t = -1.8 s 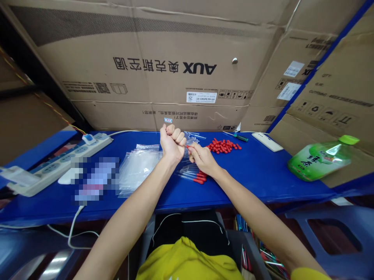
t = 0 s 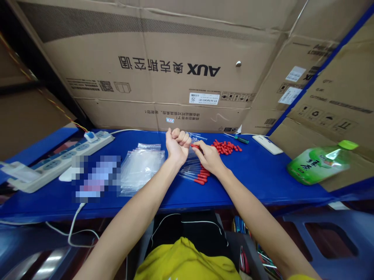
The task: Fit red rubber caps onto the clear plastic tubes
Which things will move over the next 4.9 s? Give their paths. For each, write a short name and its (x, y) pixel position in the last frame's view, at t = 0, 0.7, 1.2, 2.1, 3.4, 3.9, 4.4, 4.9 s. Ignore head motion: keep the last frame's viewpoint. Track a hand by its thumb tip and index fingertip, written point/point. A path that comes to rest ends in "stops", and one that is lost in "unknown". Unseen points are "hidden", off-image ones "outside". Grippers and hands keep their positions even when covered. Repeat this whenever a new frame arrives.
red rubber cap: (195, 146) (193, 149) (191, 148) (200, 159) (204, 161) (203, 158) stops
clear plastic tube: (187, 145) (187, 148) (185, 146) (189, 160) stops
clear plastic tube: hidden hidden hidden hidden (203, 151) (206, 143) (207, 141) (198, 143)
left hand: (171, 126)/(173, 139) (177, 132)/(175, 142) (174, 129)/(172, 139) (191, 138)/(191, 142) (203, 163)/(202, 162) (199, 158)/(201, 159) (200, 147)/(198, 149) (200, 144)/(200, 146)
right hand: (193, 150)/(192, 149) (191, 152)/(191, 154) (190, 150)/(191, 153) (206, 153)/(202, 152) (207, 151)/(206, 152) (212, 141)/(211, 141) (216, 138)/(216, 138) (220, 135)/(219, 137)

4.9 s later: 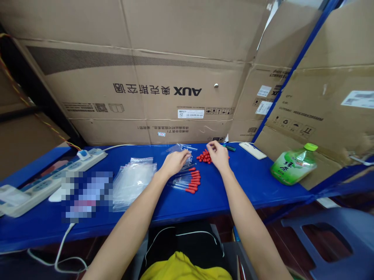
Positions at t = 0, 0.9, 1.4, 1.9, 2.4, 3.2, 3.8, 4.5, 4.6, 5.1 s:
clear plastic tube: (188, 154) (180, 147) (183, 144) (182, 150) (176, 154) (175, 157) stops
red rubber cap: hidden (225, 156) (203, 144) (190, 153) (183, 156) (183, 159) stops
left hand: (189, 155)/(190, 157) (185, 148)/(182, 147) (182, 142)/(183, 146) (176, 140)/(181, 149) (164, 141)/(165, 153) stops
right hand: (207, 146)/(207, 147) (225, 158)/(226, 156) (205, 147)/(204, 147) (189, 155)/(187, 153) (182, 159)/(183, 158) (182, 161)/(182, 161) stops

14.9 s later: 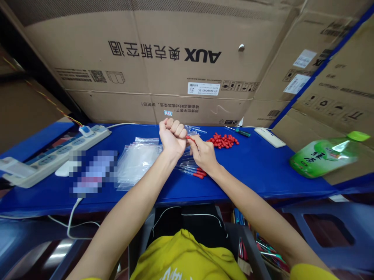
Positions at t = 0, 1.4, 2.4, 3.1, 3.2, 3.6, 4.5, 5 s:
right hand: (189, 141)/(185, 141) (189, 141)/(189, 148) (191, 139)/(190, 145) (188, 140)/(187, 146) stops

